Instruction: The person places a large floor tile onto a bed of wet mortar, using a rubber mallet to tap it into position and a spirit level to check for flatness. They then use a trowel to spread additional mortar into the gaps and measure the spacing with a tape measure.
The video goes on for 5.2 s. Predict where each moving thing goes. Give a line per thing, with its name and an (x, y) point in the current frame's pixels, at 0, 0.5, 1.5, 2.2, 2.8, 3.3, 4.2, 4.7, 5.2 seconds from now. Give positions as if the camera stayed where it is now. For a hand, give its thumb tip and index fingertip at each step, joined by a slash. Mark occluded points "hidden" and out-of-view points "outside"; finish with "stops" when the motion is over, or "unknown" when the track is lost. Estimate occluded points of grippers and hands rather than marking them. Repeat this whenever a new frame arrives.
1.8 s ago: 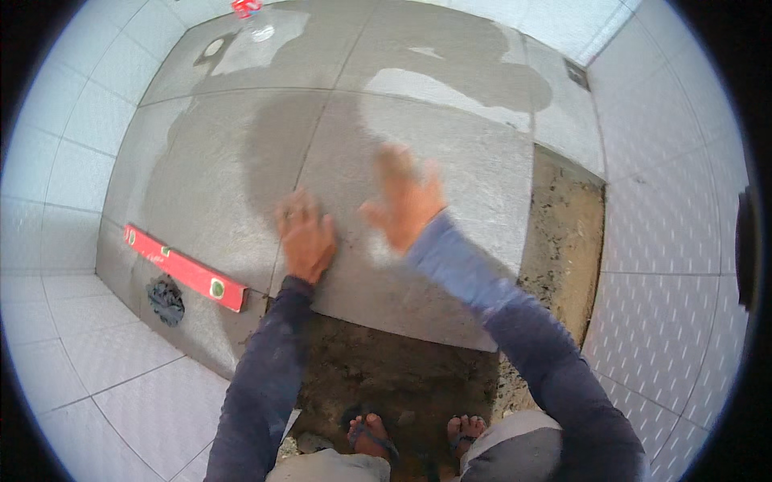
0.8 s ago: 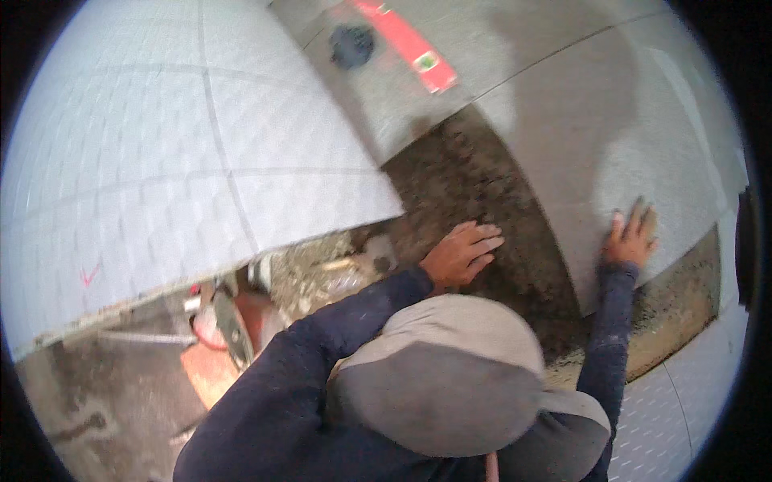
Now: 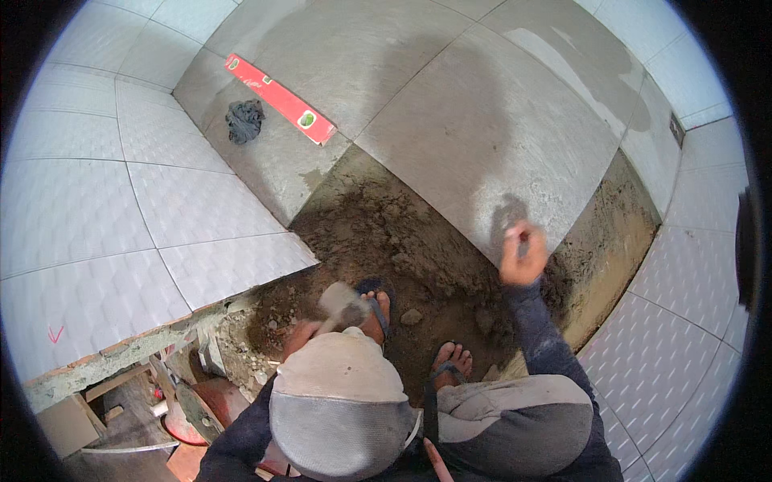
rubber mallet with wooden handle: (335, 313) (536, 171) (489, 181) (493, 183) (483, 193) (574, 194) (588, 200) (547, 208) (498, 205)
left hand: (325, 339)/(323, 322) (460, 138)/(454, 114) (446, 134)/(445, 110) (420, 123)/(397, 98) (415, 124)/(393, 101) unknown
right hand: (509, 235)/(516, 225) (529, 223)/(527, 223) (501, 226)/(514, 221) (501, 231)/(513, 229) (486, 225)/(500, 219) (555, 231)/(563, 238) (571, 233)/(576, 238) (535, 259)/(540, 259) (505, 249)/(519, 243)

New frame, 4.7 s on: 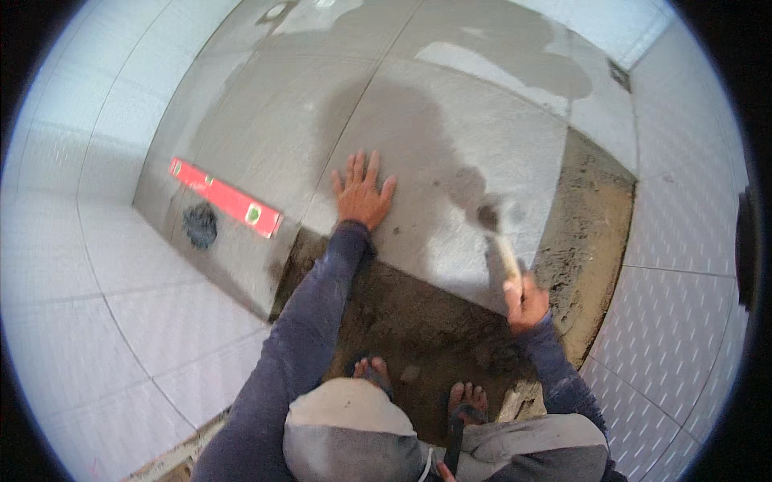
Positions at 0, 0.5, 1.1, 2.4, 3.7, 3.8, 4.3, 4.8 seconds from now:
rubber mallet with wooden handle: (503, 241) (461, 253) (461, 257) (528, 224) (432, 231) (429, 238) (489, 236) (552, 239)
left hand: (390, 181)/(369, 153) (368, 182)/(331, 166) (362, 184)/(322, 173) (448, 215)/(434, 180) (338, 229)/(304, 217) (337, 229)/(304, 216) (261, 200)/(233, 205) (221, 192)/(234, 197)
right hand: (510, 289)/(516, 285) (477, 288)/(490, 277) (475, 293)/(489, 288) (534, 265)/(543, 267) (453, 269)/(465, 259) (450, 269)/(461, 259) (496, 279)/(498, 279) (541, 278)/(533, 283)

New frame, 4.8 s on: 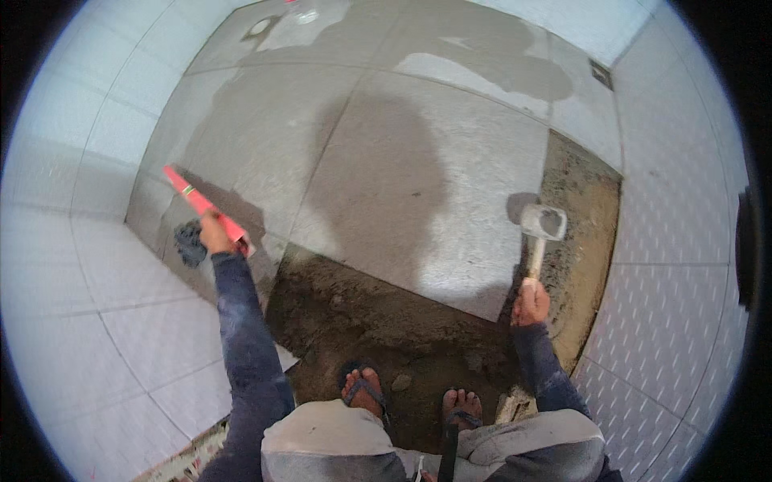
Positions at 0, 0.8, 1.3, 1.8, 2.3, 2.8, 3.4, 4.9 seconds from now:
red spirit level: (206, 210) (426, 140) (413, 136) (408, 139) (409, 137) (268, 151) (239, 172) (239, 172)
rubber mallet with wooden handle: (538, 243) (525, 241) (530, 242) (538, 244) (542, 247) (537, 245) (534, 243) (487, 176)
left hand: (210, 210)/(222, 214) (371, 197)/(382, 187) (363, 183)/(354, 156) (455, 280)/(458, 268) (384, 157)/(369, 139) (246, 194)/(238, 195) (360, 158)/(354, 134) (333, 106)/(324, 91)
right hand: (528, 283)/(521, 289) (514, 282)/(510, 291) (517, 282)/(514, 291) (524, 281)/(521, 293) (525, 282)/(523, 295) (521, 280)/(517, 292) (524, 286)/(517, 299) (491, 212)/(474, 223)

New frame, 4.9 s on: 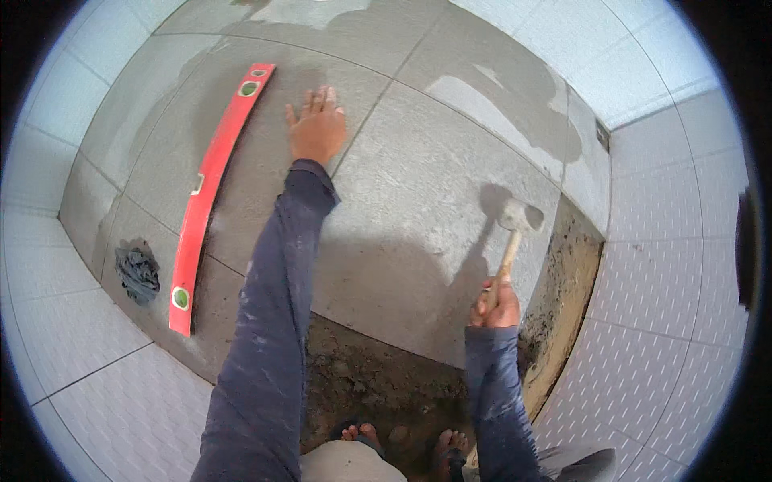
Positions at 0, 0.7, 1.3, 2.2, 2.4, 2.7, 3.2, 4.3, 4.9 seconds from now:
rubber mallet with wooden handle: (513, 239) (560, 226) (347, 66) (353, 75) (436, 155) (523, 285) (516, 303) (439, 287) (406, 286)
left hand: (339, 112)/(331, 90) (336, 110)/(332, 87) (325, 105)/(306, 84) (322, 105)/(306, 85) (331, 108)/(319, 86) (346, 169)/(345, 141) (422, 286)/(432, 251) (323, 281)/(287, 264) (317, 280)/(283, 263)
right hand: (512, 276)/(491, 283) (550, 251)/(536, 262) (352, 110)/(364, 122) (361, 111)/(373, 120) (455, 208)/(450, 222) (522, 328)/(523, 335) (517, 341)/(523, 340) (455, 329)/(461, 318) (433, 329)/(444, 318)

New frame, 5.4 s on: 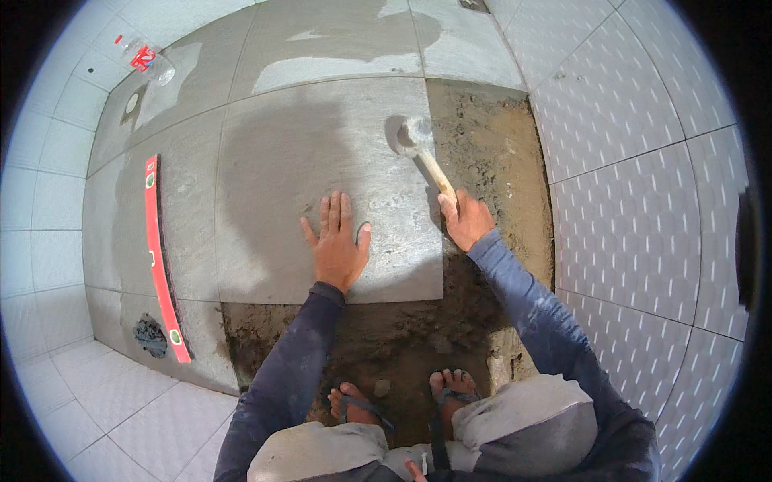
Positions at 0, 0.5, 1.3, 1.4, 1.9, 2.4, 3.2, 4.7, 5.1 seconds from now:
rubber mallet with wooden handle: (426, 157) (387, 249) (274, 242) (273, 239) (295, 255) (299, 346) (350, 380) (337, 438) (337, 438)
metal mortar trowel: hidden hidden hidden hidden hidden hidden outside (339, 332) (245, 309)
left hand: (367, 226)/(344, 199) (347, 319)/(334, 290) unknown
right hand: (442, 201)/(454, 203) (402, 288)/(413, 281) (284, 268)/(308, 259) (284, 265)/(306, 259) (310, 286)/(328, 273) (318, 369)/(324, 348) (359, 407)/(343, 397) (351, 348)/(340, 323) (284, 318)/(277, 303)

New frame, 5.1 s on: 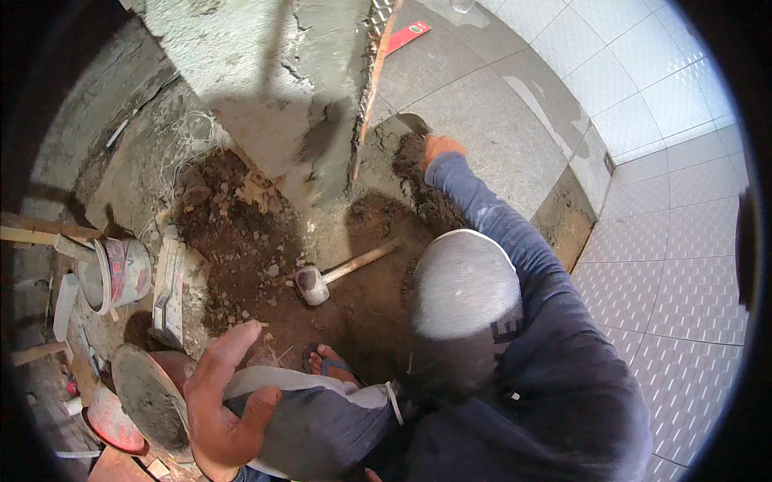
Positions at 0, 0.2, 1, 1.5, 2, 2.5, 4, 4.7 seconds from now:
metal mortar trowel: (416, 128) (410, 134) (537, 272) (567, 217) (567, 184) (574, 185) (544, 242) (561, 213)
left hand: (281, 390)/(254, 334) (282, 388)/(253, 331) (272, 296)/(276, 277) (191, 239)/(190, 226) (50, 143)/(58, 106) (91, 111)/(85, 102) (130, 114)/(126, 103) (120, 112)/(118, 101)
right hand: (431, 157)/(433, 148) (417, 154)/(420, 150) (541, 300)/(546, 283) (562, 234)/(569, 232) (572, 194)/(573, 196) (579, 189)/(575, 192) (536, 259)/(542, 259) (561, 223)/(563, 227)

